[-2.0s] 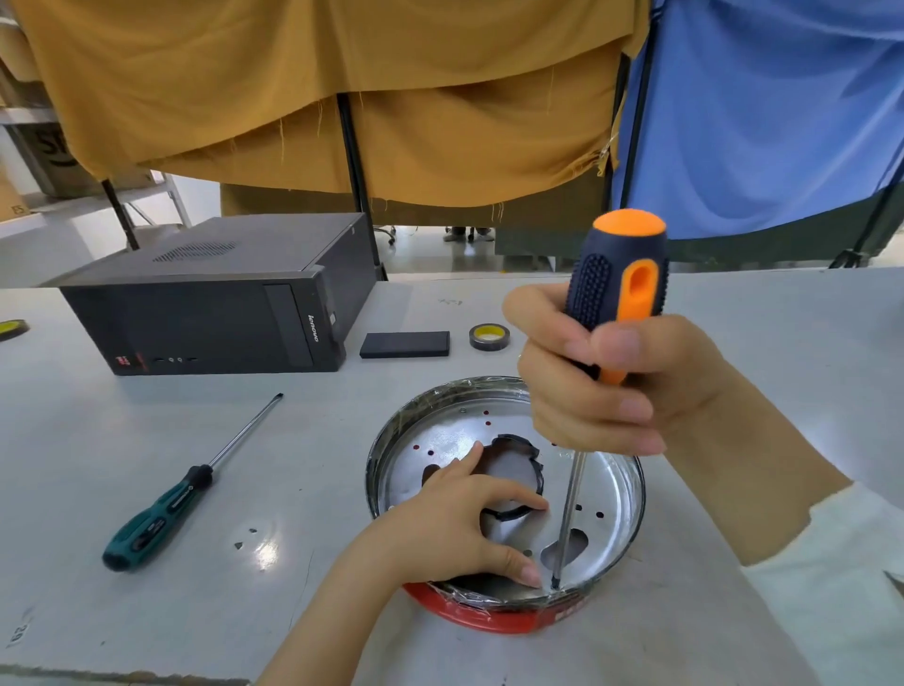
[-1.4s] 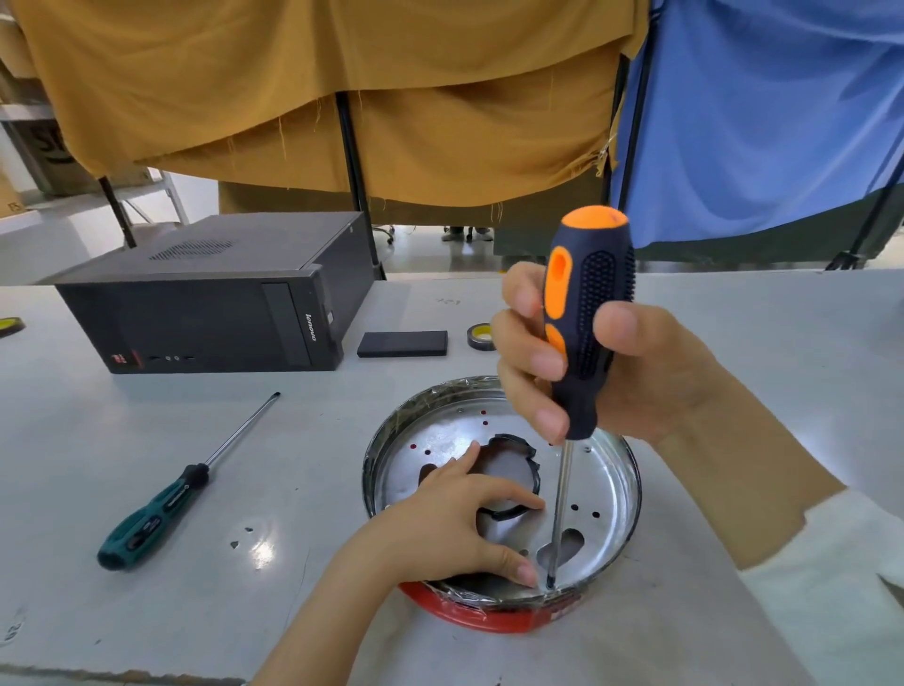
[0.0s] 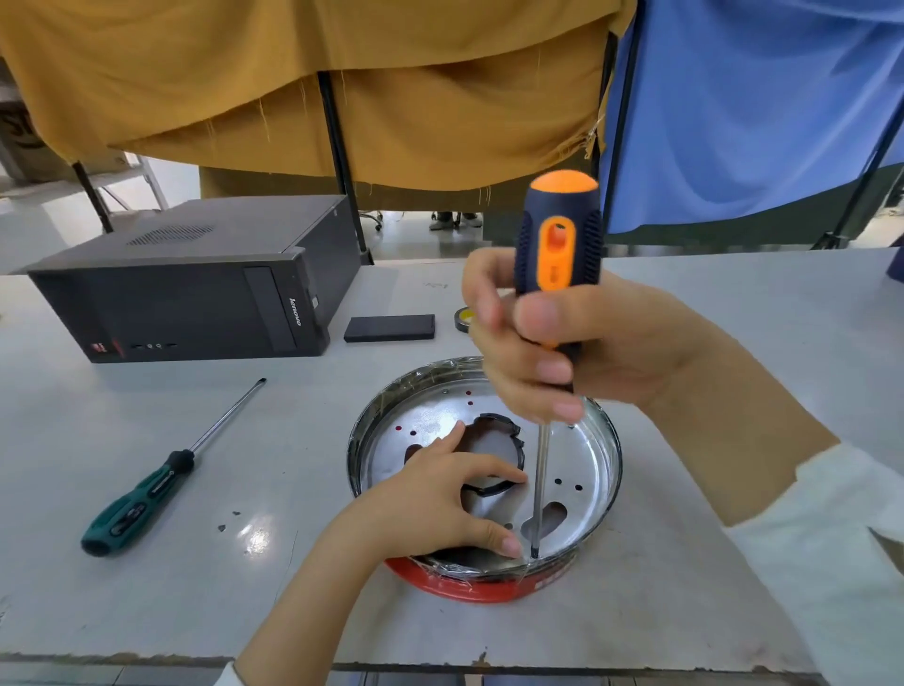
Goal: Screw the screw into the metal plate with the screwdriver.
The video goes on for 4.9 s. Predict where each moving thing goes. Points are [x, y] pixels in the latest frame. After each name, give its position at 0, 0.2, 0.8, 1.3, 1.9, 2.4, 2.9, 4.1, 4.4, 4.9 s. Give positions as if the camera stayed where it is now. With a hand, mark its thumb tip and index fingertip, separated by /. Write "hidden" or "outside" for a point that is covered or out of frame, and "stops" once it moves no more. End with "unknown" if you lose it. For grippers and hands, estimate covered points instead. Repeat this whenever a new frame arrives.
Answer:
navy and orange screwdriver: [554, 339] [527, 336] [562, 350] [557, 325] [570, 328] [520, 324] [586, 321] [561, 337] [550, 331] [504, 336]
right hand: [481, 335]/[498, 327] [441, 320]/[507, 324] [498, 347]/[511, 345] [481, 274]/[535, 307] [505, 265]/[558, 304] [460, 293]/[504, 314] [528, 263]/[579, 310] [496, 263]/[537, 283] [470, 286]/[513, 321] [437, 300]/[480, 324]

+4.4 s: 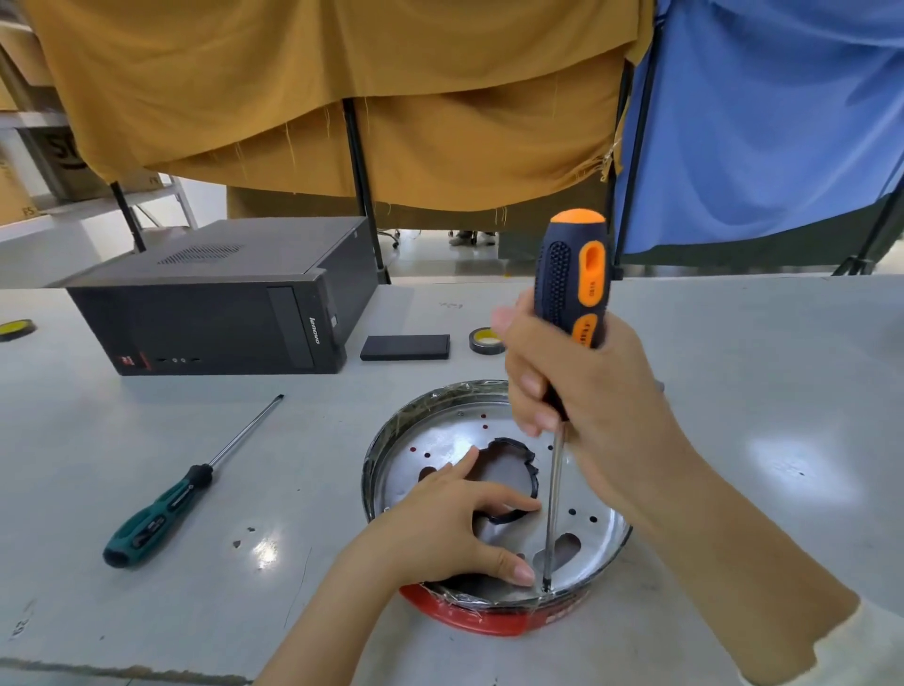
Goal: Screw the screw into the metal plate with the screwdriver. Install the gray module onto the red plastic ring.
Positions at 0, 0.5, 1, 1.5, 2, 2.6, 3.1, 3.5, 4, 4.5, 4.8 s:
navy and orange screwdriver: [565, 365] [518, 367] [539, 317] [672, 300] [633, 513] [624, 522] stops
round metal plate with red plastic ring: [497, 502] [492, 498] [493, 496] [457, 478] [462, 481] [444, 482] [476, 484] [492, 389] [454, 477] [452, 500] [485, 501]
left hand: [540, 572]/[545, 490] [538, 567]/[537, 494] [538, 566]/[537, 489] [494, 553]/[512, 488] [500, 544]/[513, 489] [423, 623]/[439, 538] [419, 511]/[403, 389] [368, 346]/[376, 302] [377, 387]/[376, 392] [409, 406]/[420, 372] [447, 389]/[475, 376]
right hand: [487, 318]/[529, 352] [455, 328]/[496, 354] [478, 271]/[543, 303] [596, 283]/[597, 326] [660, 523]/[630, 479] [567, 512]/[534, 474] [598, 465]/[574, 432] [622, 411]/[591, 398] [567, 437]/[567, 470] [557, 432]/[562, 460] [605, 392]/[603, 404]

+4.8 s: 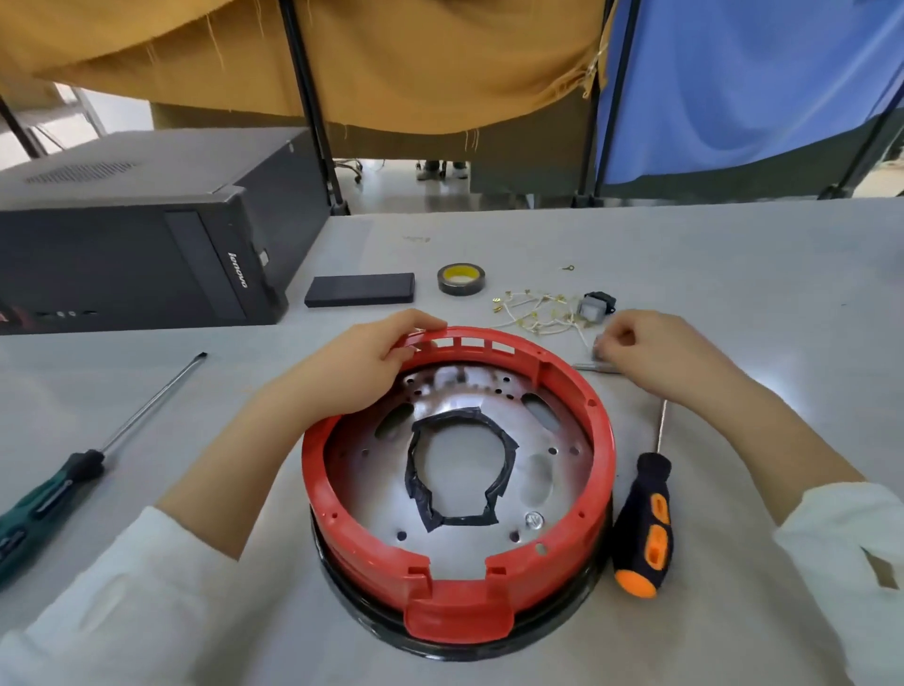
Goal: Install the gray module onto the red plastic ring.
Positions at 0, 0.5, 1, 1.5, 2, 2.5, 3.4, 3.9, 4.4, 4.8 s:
round metal plate with red plastic ring: [460, 478] [467, 476] [479, 484] [480, 481] [480, 481] [480, 481] [481, 487] stops
gray switch module: hidden [593, 347] [525, 315] [445, 349] [457, 345] [473, 318] [437, 368] [428, 370] stops
left hand: [408, 340]/[444, 323] [421, 342]/[456, 320] [429, 347]/[452, 323] [453, 363]/[454, 340] [448, 375]/[455, 333] [409, 311]/[433, 305] [426, 393]/[438, 351] [421, 380]/[433, 346] [420, 378]/[436, 340] [411, 378]/[435, 339]
right hand: [603, 337]/[600, 353] [595, 350]/[595, 332] [527, 327]/[522, 300] [444, 377]/[447, 334] [437, 372]/[460, 321] [444, 346]/[467, 310] [428, 388]/[453, 354] [436, 385]/[435, 363] [425, 385]/[436, 352] [418, 391]/[437, 359]

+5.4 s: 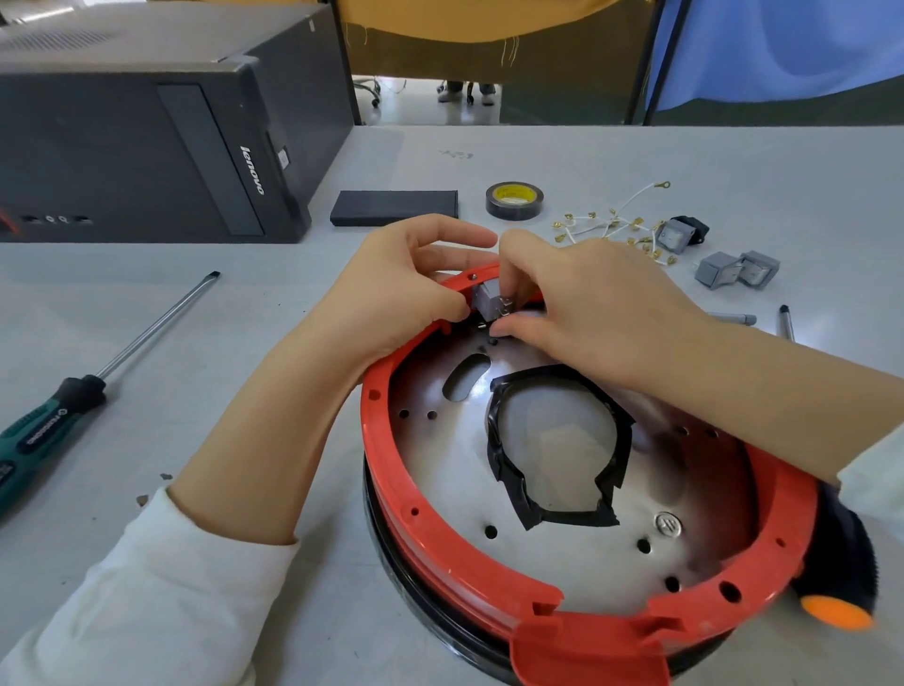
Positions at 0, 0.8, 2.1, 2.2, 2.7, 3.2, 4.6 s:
gray switch module: [489, 298] [493, 300] [487, 233] [483, 241] [483, 265] [484, 270] [488, 271]
left hand: [454, 320]/[498, 253] [472, 291]/[489, 281] [485, 308]/[468, 239] [482, 309]/[469, 240] [483, 297]/[475, 268] [484, 299]/[480, 262] [479, 295]/[483, 275]
right hand: [486, 328]/[513, 289] [483, 324]/[492, 275] [465, 243]/[466, 225] [465, 248]/[465, 236] [479, 240]/[471, 263] [472, 240]/[480, 260] [477, 299]/[471, 261]

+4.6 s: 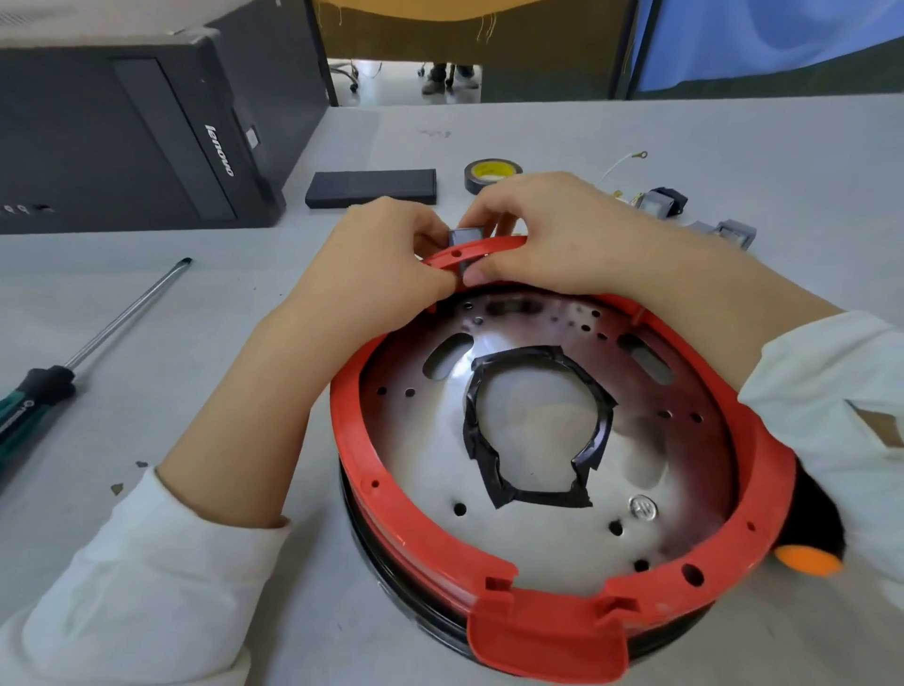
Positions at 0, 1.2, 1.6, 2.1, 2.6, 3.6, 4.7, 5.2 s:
round metal plate with red plastic ring: [548, 438] [549, 438] [548, 437] [549, 438] [552, 438] [571, 451] [588, 452] [588, 452]
gray switch module: [466, 246] [476, 263] [480, 272] [480, 272] [479, 272] [525, 283] [532, 279] [532, 279]
gray switch module: [701, 229] [701, 229] [701, 229] [701, 229] [701, 229] [701, 240] [571, 195] [572, 204]
left hand: [457, 271]/[461, 251] [454, 269]/[456, 253] [456, 269]/[455, 263] [461, 265]/[473, 255] [451, 267]/[471, 258] [485, 280]/[555, 263] [579, 222]/[560, 220] [567, 245]/[550, 193]
right hand: [456, 274]/[449, 236] [477, 284]/[461, 251] [481, 283]/[458, 258] [512, 256]/[473, 262] [502, 258]/[473, 264] [695, 257]/[697, 231] [554, 242]/[565, 180] [561, 267]/[563, 187]

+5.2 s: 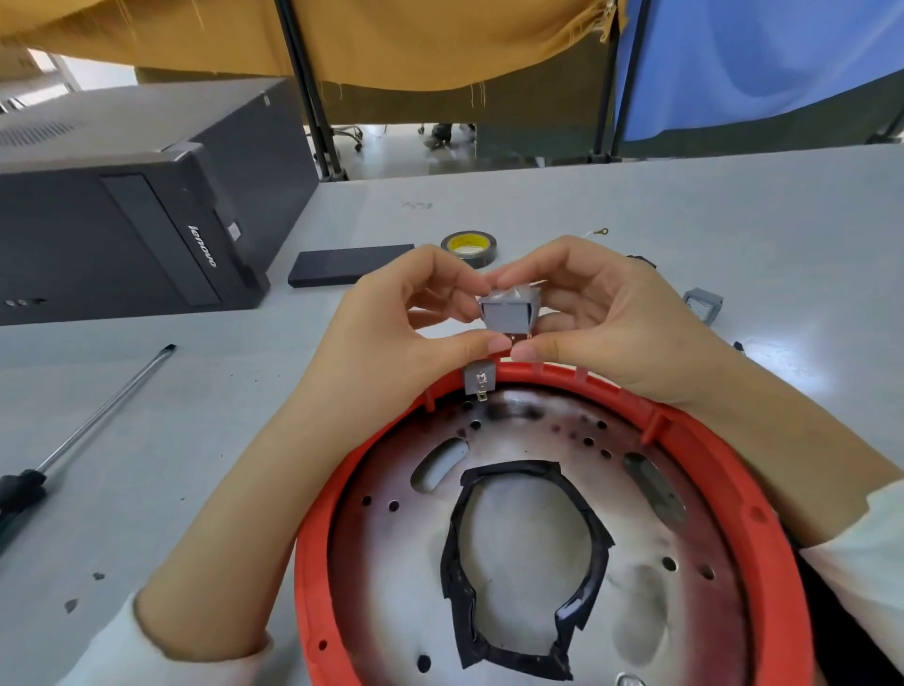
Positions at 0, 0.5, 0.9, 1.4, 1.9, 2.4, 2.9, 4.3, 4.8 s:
round metal plate with red plastic ring: [537, 566] [539, 566] [539, 569] [541, 573] [524, 572] [520, 572] stops
gray switch module: [480, 376] [480, 374] [480, 374] [479, 377] [458, 379] stops
gray switch module: [510, 310] [524, 292] [518, 309] [490, 310] [470, 311] [488, 298] [498, 317] [491, 352] [493, 371]
left hand: [512, 343]/[491, 297] [522, 402]/[503, 304] [512, 398]/[488, 352] [513, 407]/[488, 354] [484, 405]/[471, 363] [490, 402]/[473, 361] [485, 403]/[487, 346] [488, 401]/[474, 355] [487, 402]/[475, 343]
right hand: [510, 362]/[503, 291] [501, 328]/[525, 274] [492, 325]/[483, 307] [500, 326]/[484, 331] [468, 333]/[453, 290] [471, 326]/[460, 284] [505, 332]/[460, 309] [469, 314]/[489, 342] [468, 315]/[481, 338]

